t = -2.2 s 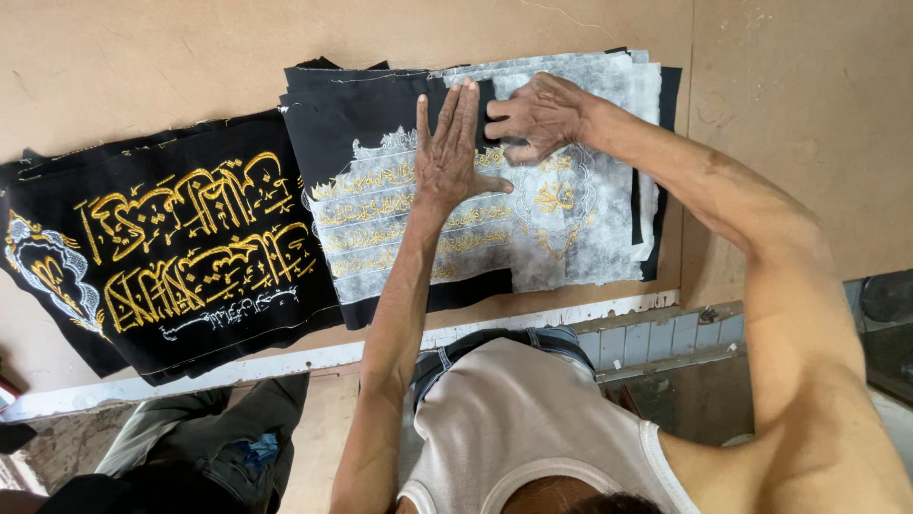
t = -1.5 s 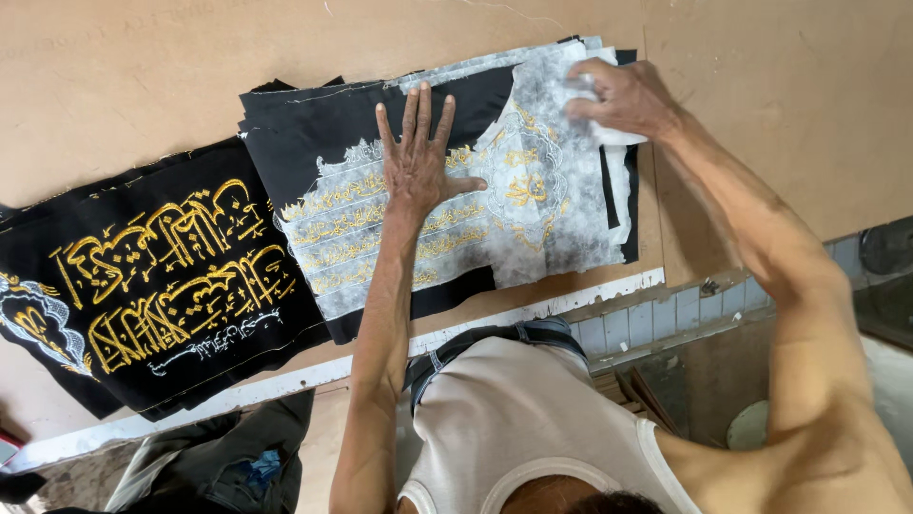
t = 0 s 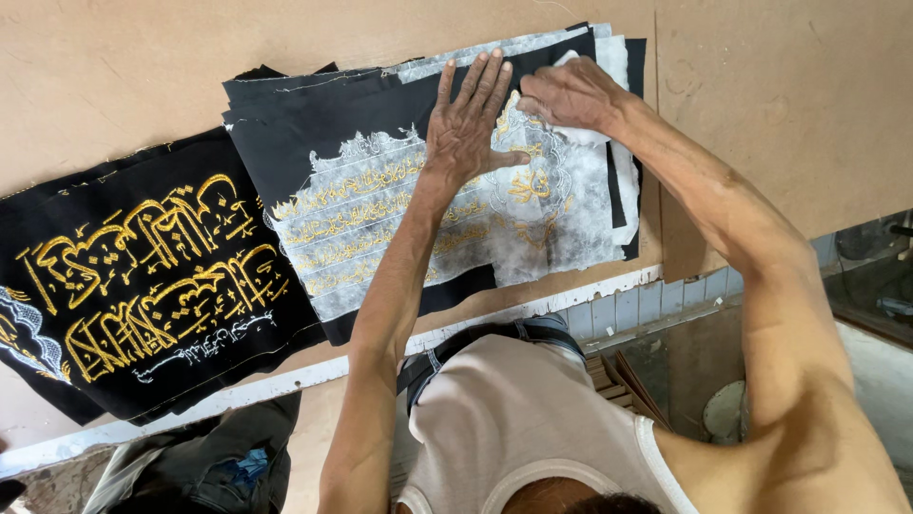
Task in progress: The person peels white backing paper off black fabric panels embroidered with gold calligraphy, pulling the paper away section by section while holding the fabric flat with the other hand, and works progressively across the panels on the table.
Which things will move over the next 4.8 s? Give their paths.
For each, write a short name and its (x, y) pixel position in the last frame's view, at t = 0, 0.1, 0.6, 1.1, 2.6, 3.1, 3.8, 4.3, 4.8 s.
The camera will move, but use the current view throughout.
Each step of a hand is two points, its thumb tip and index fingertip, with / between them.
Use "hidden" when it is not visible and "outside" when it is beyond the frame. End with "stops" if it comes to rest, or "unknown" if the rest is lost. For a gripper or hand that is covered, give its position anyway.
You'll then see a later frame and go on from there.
white backing paper piece: (582, 137) (591, 148) (590, 174) (597, 203) (599, 240) (598, 281) (580, 273) (569, 255) (704, 275)
left hand: (532, 172)/(507, 68) (532, 171)/(506, 64) (526, 168)/(498, 60) (521, 158)/(494, 64) (582, 159)/(585, 107) (583, 161)/(585, 108) (588, 156)/(585, 99) (556, 214)/(563, 174) (567, 239)/(566, 185)
right hand: (523, 101)/(540, 96) (540, 118)/(560, 114) (542, 129)/(567, 126) (571, 171)/(589, 155) (566, 227)/(574, 186) (565, 254)/(585, 247) (595, 274)/(591, 264) (550, 266)/(564, 251) (737, 256)/(728, 258)

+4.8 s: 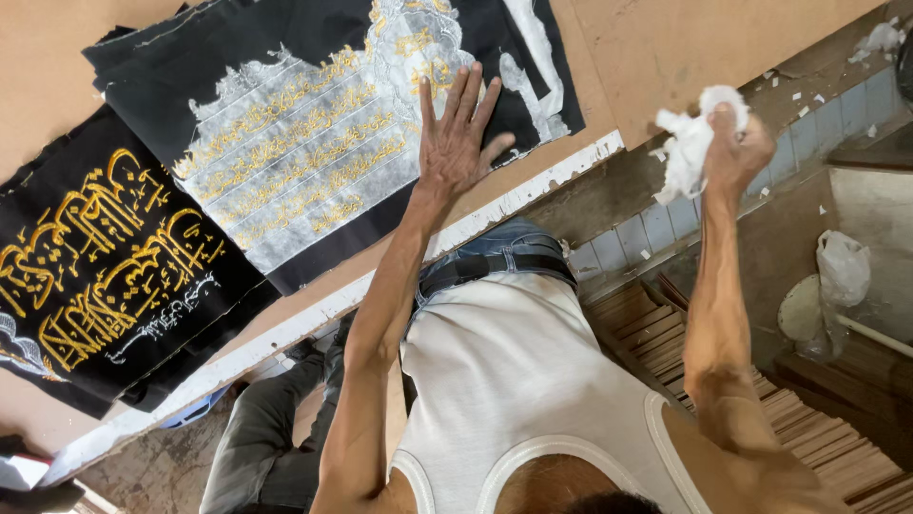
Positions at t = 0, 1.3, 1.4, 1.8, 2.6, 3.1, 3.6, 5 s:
white backing paper piece: (693, 143) (485, 60) (486, 59) (488, 63) (490, 57) (483, 58) (488, 63) hidden
narrow white backing paper strip: (519, 89) (529, 90) (531, 93) (541, 106) (547, 128) (573, 186) (553, 192) (474, 187)
left hand: (517, 139)/(498, 81) (492, 72)/(484, 21) (493, 72)/(484, 20) (494, 72)/(485, 21) (499, 64)/(487, 18) (492, 67)/(481, 17) (494, 74)/(480, 23) (440, 198)/(424, 151)
right hand: (724, 107)/(716, 114) (520, 58)/(519, 59) (527, 60)/(527, 58) (557, 75)/(549, 63) (547, 124)/(550, 123) (563, 165)/(562, 146) (546, 168)/(549, 165) (463, 172)/(459, 163)

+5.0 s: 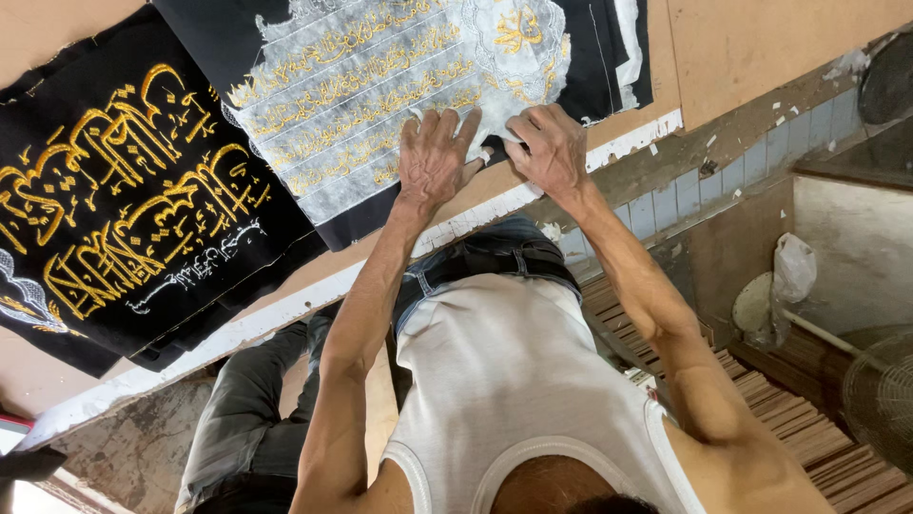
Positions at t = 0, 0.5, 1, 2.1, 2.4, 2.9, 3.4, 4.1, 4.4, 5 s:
white backing paper piece: hidden (474, 149) (472, 143) (472, 105) (453, 111) (477, 126) (465, 120) (495, 136) (516, 134) (618, 190)
narrow white backing paper strip: (528, 154) (578, 71) (536, 96) (529, 105) (527, 106) (540, 72) (561, 93) (579, 106) (550, 133) hidden
left hand: (481, 164)/(475, 111) (484, 162)/(474, 114) (489, 161)/(472, 102) (477, 117)/(463, 87) (459, 103)/(445, 95) (472, 147)/(470, 112) (466, 137)/(454, 111) (490, 150)/(493, 118) (510, 137)/(524, 112) (608, 191)/(620, 163)
right hand: (513, 137)/(513, 127) (562, 60)/(566, 59) (526, 88)/(523, 86) (534, 104)/(517, 89) (525, 105)/(509, 87) (523, 70)/(525, 60) (544, 87)/(543, 87) (569, 107)/(554, 101) (538, 128)/(546, 122) (628, 158)/(573, 141)

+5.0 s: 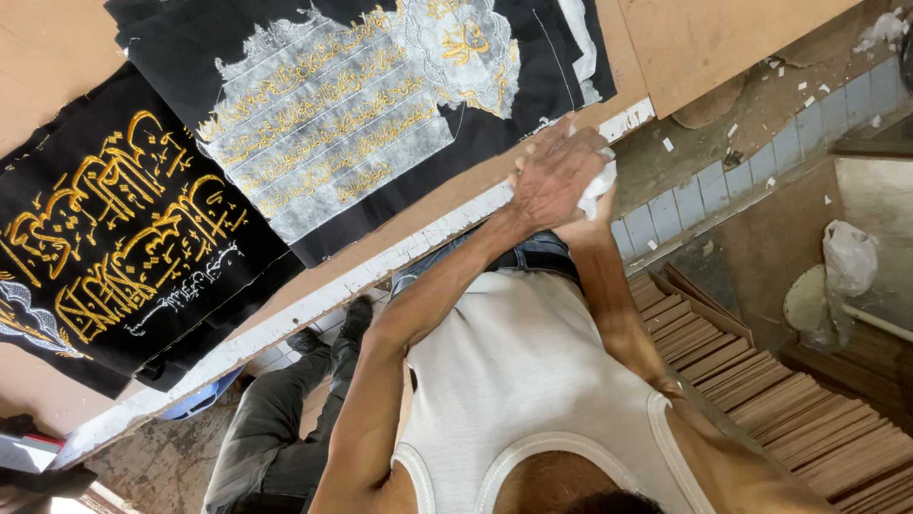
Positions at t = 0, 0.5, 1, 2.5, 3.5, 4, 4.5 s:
white backing paper piece: (598, 186) (604, 210) hidden hidden hidden hidden hidden
white backing paper piece: hidden hidden hidden (485, 123) (490, 121) (473, 131) (450, 141)
left hand: (589, 187)/(594, 158) (604, 233)/(614, 172) (623, 179)/(635, 151) (37, 412)/(8, 418) (414, 183)/(322, 130) (422, 187)/(330, 124) (422, 187)/(329, 126)
right hand: (605, 152)/(547, 142) (623, 181)/(602, 163) (656, 170)/(624, 149) (507, 99)/(505, 71) (413, 147)/(396, 127) (367, 138)/(354, 125) (413, 88)/(409, 84)

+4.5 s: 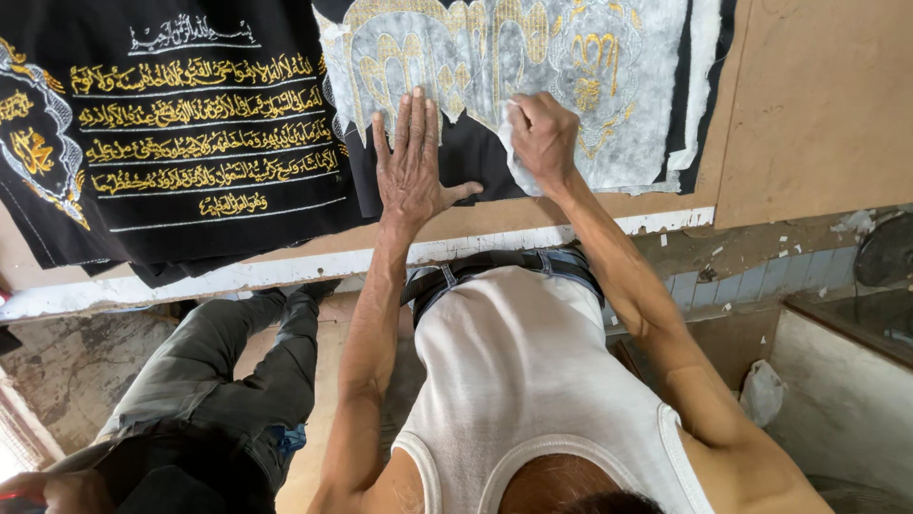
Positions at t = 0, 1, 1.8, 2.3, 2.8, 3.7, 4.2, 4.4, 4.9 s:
white backing paper piece: (525, 164) (531, 123) (568, 149) (645, 171) (603, 163) (669, 66) (775, 32) (587, 133) (426, 6)
left hand: (482, 194)/(427, 101) (507, 154)/(491, 79) (548, 143)/(548, 81) (556, 153)/(549, 77) (584, 161)/(594, 93) (589, 191)/(583, 91) (613, 183)/(593, 82) (606, 158)/(612, 97) (433, 18)/(435, 8)
right hand: (518, 104)/(517, 99) (535, 123)/(538, 117) (553, 162)/(570, 134) (665, 159)/(672, 165) (589, 185)/(609, 145) (696, 36)/(700, 39) (859, 4)/(857, 3) (594, 119)/(577, 108) outside

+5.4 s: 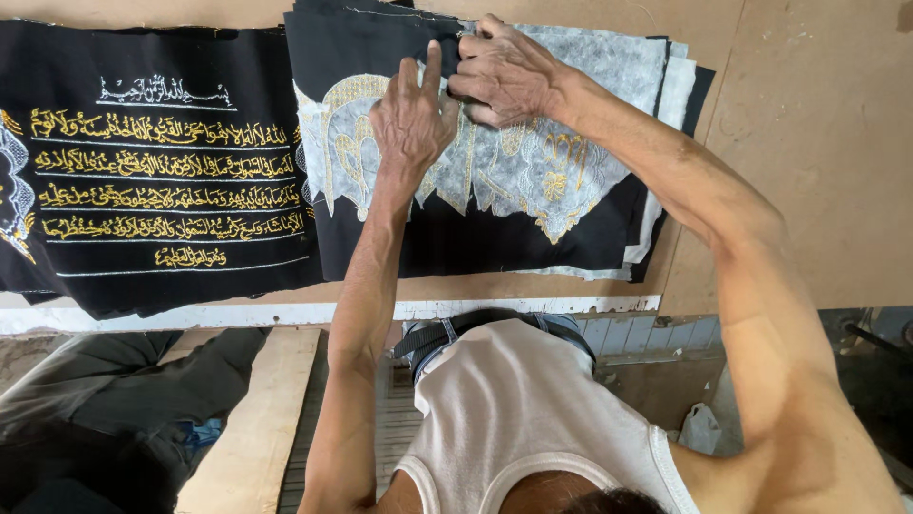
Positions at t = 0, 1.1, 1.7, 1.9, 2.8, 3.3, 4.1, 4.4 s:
white backing paper piece: (425, 83) (489, 77) (467, 44) (469, 42) (547, 69) (552, 73) stops
white backing paper piece: (585, 74) (590, 67) (582, 83) (632, 92) (609, 86) (594, 140) (585, 173) (566, 182)
left hand: (441, 98)/(430, 45) (511, 100)/(498, 90) (492, 41)/(477, 51) (495, 43)/(479, 54) (558, 91)/(580, 50) (563, 92)/(584, 64) (603, 118)/(585, 50) (608, 114)/(586, 46)
right hand: (476, 98)/(486, 92) (560, 100)/(563, 95) (603, 82)/(597, 80) (665, 95)/(662, 90) (601, 118)/(610, 116) (603, 105)/(601, 109) (594, 157)/(608, 156) (590, 179)/(595, 179)

